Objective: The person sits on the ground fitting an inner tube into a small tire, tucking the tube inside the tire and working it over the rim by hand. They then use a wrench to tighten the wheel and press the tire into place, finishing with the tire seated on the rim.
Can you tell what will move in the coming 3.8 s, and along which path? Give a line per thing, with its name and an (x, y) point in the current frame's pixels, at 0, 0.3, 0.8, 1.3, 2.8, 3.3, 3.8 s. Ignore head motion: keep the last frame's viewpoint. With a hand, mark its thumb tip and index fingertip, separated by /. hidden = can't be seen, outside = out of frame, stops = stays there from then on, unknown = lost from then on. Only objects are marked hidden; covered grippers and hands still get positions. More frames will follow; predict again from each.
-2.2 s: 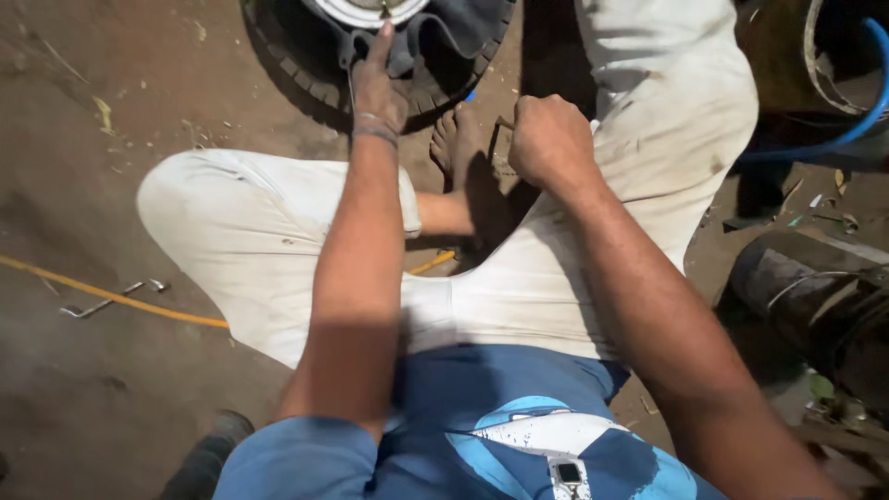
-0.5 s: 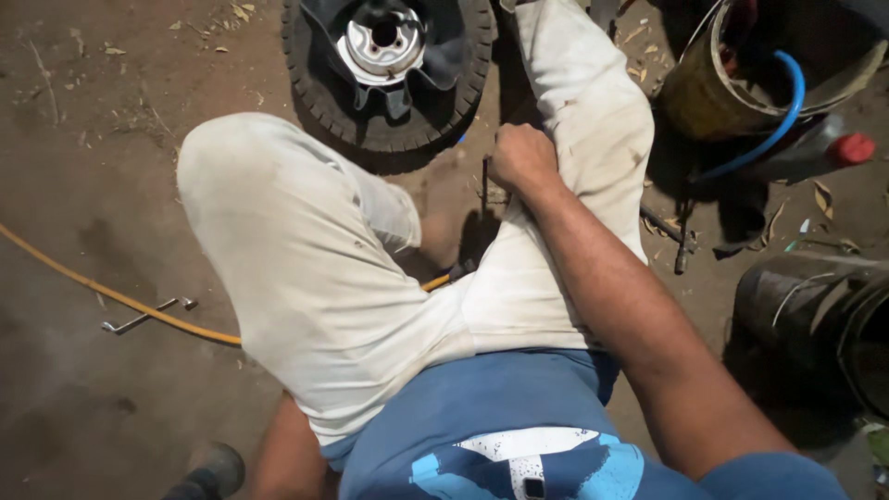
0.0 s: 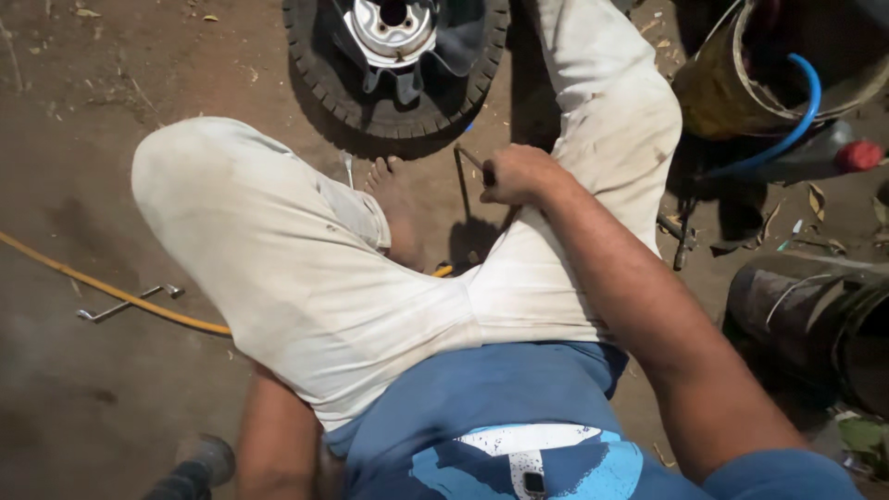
black inner tube with blue stripe: (431, 53) (431, 53) (431, 53) (431, 53) hidden outside outside
small screwdriver with reddish handle: hidden hidden (643, 188) (605, 202) hidden (400, 0) outside
left hand: (289, 221)/(291, 218) (77, 133)/(75, 124) (308, 135)/(303, 93) (328, 144)/(321, 108) unknown
right hand: (487, 202)/(493, 185) (471, 187)/(476, 166) (417, 147)/(423, 117) (628, 195)/(635, 195) (636, 11)/outside (409, 31)/(409, 13) (403, 31)/(404, 12)

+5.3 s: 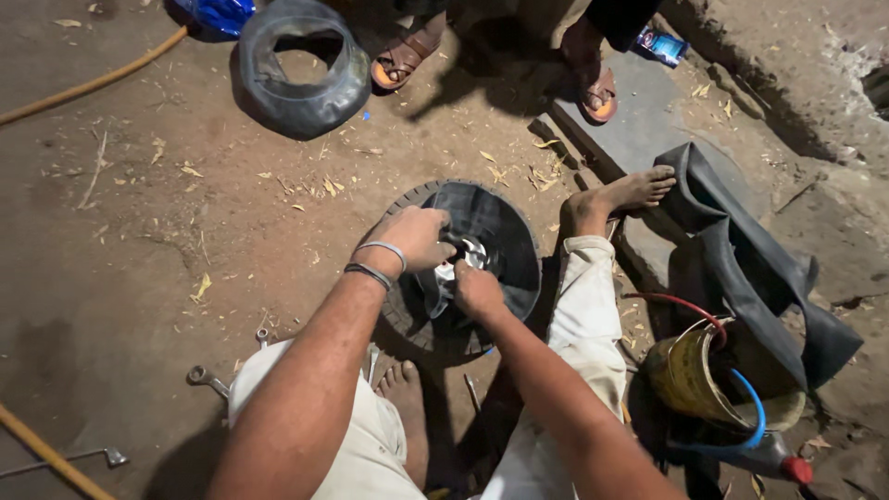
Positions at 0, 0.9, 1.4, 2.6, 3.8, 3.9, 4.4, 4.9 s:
small black tire with silver rim: (456, 269) (456, 269) (456, 269) (454, 246) (455, 289) (455, 289) (458, 287) (466, 289)
black inner tube with blue stripe: (489, 239) (486, 240) (494, 252) (392, 215) (407, 243) (405, 248) (441, 244) (472, 248)
small screwdriver with reddish handle: (463, 258) (468, 301) (523, 388) hidden hidden hidden hidden hidden
left hand: (449, 253)/(443, 231) (446, 255)/(439, 233) (459, 254)/(455, 227) (559, 437)/(578, 419) (442, 268)/(437, 267) (446, 273)/(440, 272) (482, 298)/(480, 289) (429, 329)/(426, 320)
right hand: (462, 281)/(463, 272) (461, 309)/(474, 301) (522, 358)/(525, 355) (536, 282)/(504, 271) (534, 329)/(493, 311) (534, 328)/(493, 311) (546, 303)/(533, 310) (466, 347)/(490, 316)

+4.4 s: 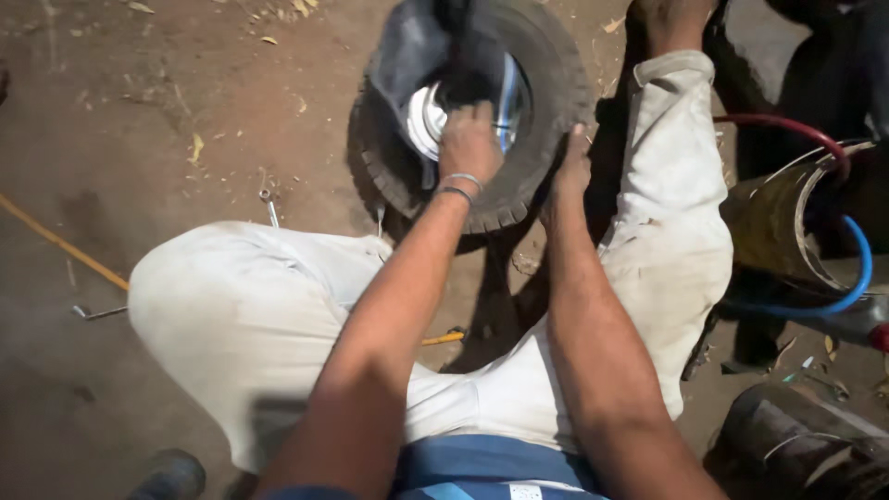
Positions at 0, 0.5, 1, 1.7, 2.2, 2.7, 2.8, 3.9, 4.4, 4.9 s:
black inner tube with blue stripe: (438, 56) (474, 57) (473, 66) (474, 64) (477, 74) (479, 74) (481, 71) (474, 82) (463, 89) (453, 85)
left hand: (489, 125)/(486, 112) (427, 168)/(423, 157) (449, 136)/(455, 122) (455, 158)/(462, 135) (455, 149)/(459, 134) (452, 158)/(456, 144) (461, 152)/(463, 140) (387, 115)/(360, 151) (401, 128)/(360, 173) (422, 169)/(402, 157)
right hand: (578, 125)/(567, 137) (464, 187)/(492, 146) (465, 137)/(474, 132) (461, 126)/(469, 126) (496, 272)/(505, 272) (478, 285)/(485, 275) (474, 269)/(484, 256) (515, 201)/(537, 194) (530, 162)/(558, 134) (486, 166)/(503, 131)

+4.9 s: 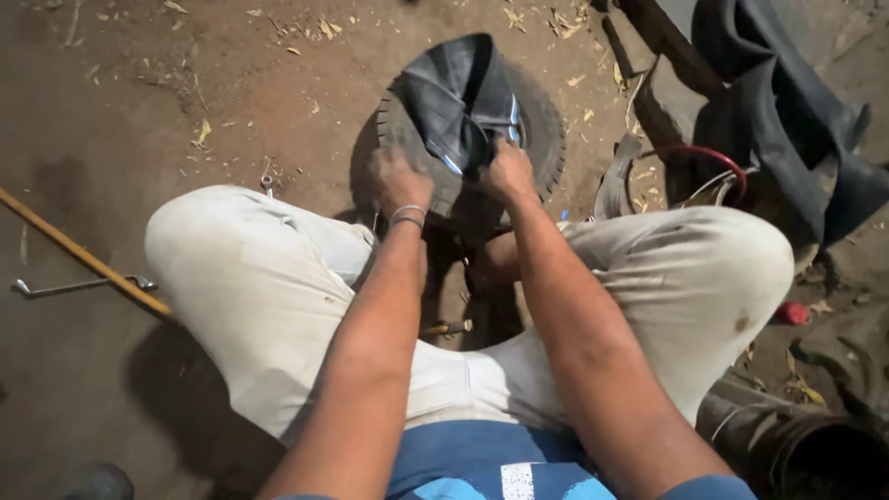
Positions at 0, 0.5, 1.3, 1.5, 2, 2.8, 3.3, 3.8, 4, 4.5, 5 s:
small black tire with silver rim: (471, 139) (469, 140) (462, 160) (462, 154) (463, 151) (462, 148) (466, 146) stops
black inner tube with blue stripe: (458, 100) (461, 100) (443, 111) (441, 110) (440, 117) (446, 118) (449, 114) (443, 112) (441, 109) (455, 106) (454, 102)
left hand: (424, 166)/(408, 155) (466, 177)/(463, 175) (475, 193)/(469, 194) (470, 199)/(464, 203) (467, 197)/(466, 198) (468, 204)/(466, 204) (483, 201)/(483, 195) (457, 157)/(439, 121) (454, 153)/(442, 132) (451, 160)/(457, 146) (467, 167)/(463, 150)
right hand: (478, 170)/(494, 143) (483, 162)/(493, 143) (478, 160)/(480, 154) (473, 160)/(478, 155) (457, 168)/(480, 173) (472, 174)/(490, 175) (534, 155)/(563, 171) (467, 140)/(475, 149) (481, 131)/(486, 125) (472, 182)/(468, 167) (479, 181)/(482, 147)

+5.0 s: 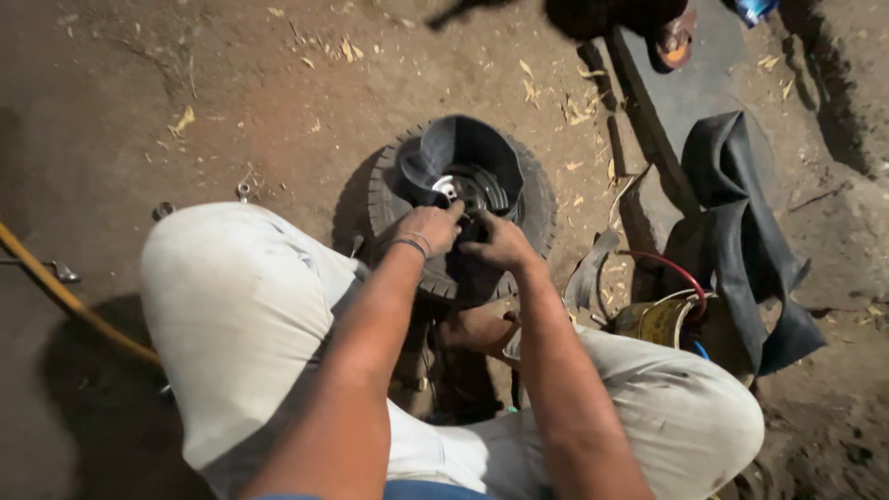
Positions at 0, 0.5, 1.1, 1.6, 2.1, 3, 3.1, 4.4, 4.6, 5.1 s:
black inner tube with blue stripe: (458, 164) (464, 168) (455, 184) (459, 183) (459, 184) (456, 186) (457, 179) (446, 183) stops
left hand: (457, 230)/(456, 211) (458, 220)/(455, 223) (451, 243)/(451, 239) (454, 237)/(448, 235) (448, 241)/(447, 239) (473, 231)/(476, 217) (459, 221)/(461, 208) (438, 240)/(432, 238) (439, 247)/(430, 248) (437, 243)/(436, 236)
right hand: (465, 246)/(475, 212) (462, 231)/(474, 223) (458, 234)/(462, 221) (459, 249)/(466, 250) (453, 241)/(464, 241) (513, 219)/(527, 213) (480, 233)/(493, 212) (427, 272)/(434, 246) (432, 256)/(452, 245) (427, 262)/(452, 230)

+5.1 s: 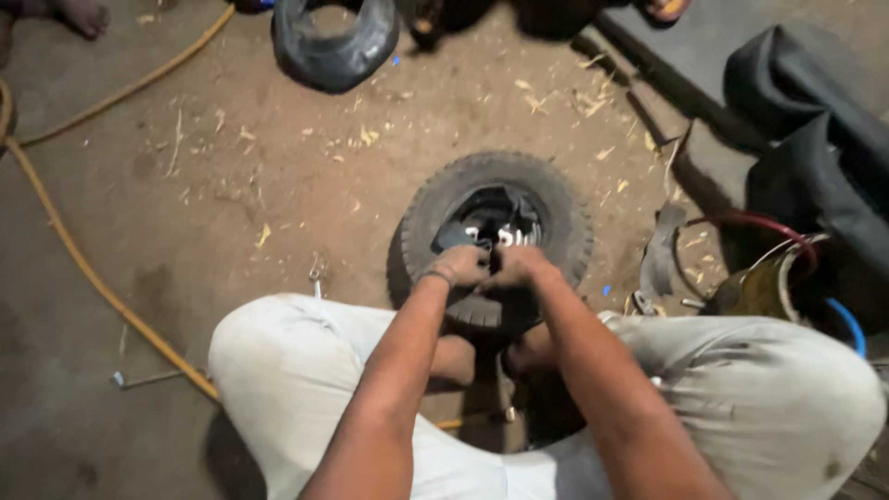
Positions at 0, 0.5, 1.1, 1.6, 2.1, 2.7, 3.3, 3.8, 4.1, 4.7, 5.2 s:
left hand: (487, 272)/(487, 265) (496, 278)/(490, 273) (487, 266)/(487, 263) (493, 271)/(490, 275) (492, 265)/(488, 268) (508, 260)/(493, 265) (497, 258)/(508, 248) (487, 255)/(487, 248) (490, 251)/(487, 250) (492, 258)/(490, 257) (501, 274)/(494, 274)
right hand: (477, 293)/(497, 255) (479, 298)/(496, 269) (473, 278)/(495, 245) (474, 291)/(492, 273) (477, 287)/(500, 270) (574, 224)/(600, 255) (487, 218)/(499, 218) (482, 255)/(495, 238) (478, 265)/(490, 237) (492, 266)/(508, 246) (497, 279)/(508, 275)

